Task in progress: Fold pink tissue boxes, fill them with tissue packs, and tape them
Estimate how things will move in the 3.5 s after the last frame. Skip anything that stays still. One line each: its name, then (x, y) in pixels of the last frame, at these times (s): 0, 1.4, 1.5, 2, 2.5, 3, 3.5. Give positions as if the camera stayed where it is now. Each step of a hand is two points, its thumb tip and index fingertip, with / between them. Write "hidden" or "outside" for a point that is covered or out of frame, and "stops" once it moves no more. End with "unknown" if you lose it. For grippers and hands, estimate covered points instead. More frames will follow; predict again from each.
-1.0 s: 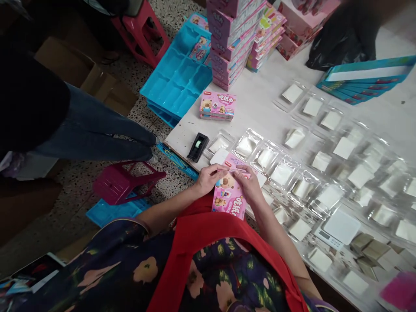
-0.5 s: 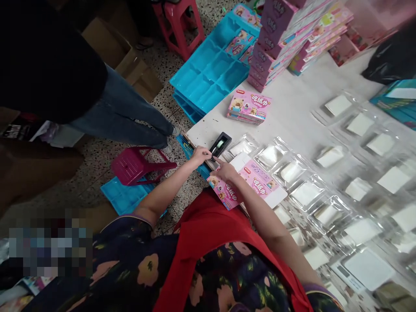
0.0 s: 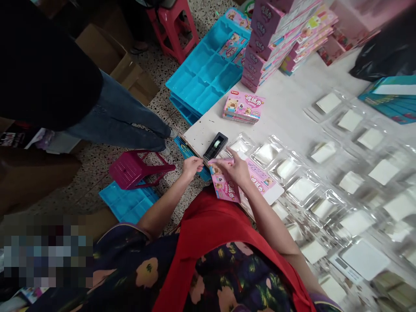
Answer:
pink tissue box: (224, 182) (246, 103) stops
pink tissue box: (259, 179) (252, 181) (251, 181) (259, 187) (288, 189) (255, 190) (254, 197)
left hand: (205, 161)/(203, 163) (245, 165)/(238, 160) (243, 172)/(237, 168) (260, 180)/(256, 185) (267, 187)/(274, 179) (264, 154)/(262, 160) (271, 172)/(279, 167)
right hand: (218, 163)/(226, 150) (276, 191)/(275, 194) (273, 190)/(271, 193) (278, 194)/(270, 191) (287, 187)/(291, 187) (276, 168)/(273, 172) (269, 174)/(284, 157)

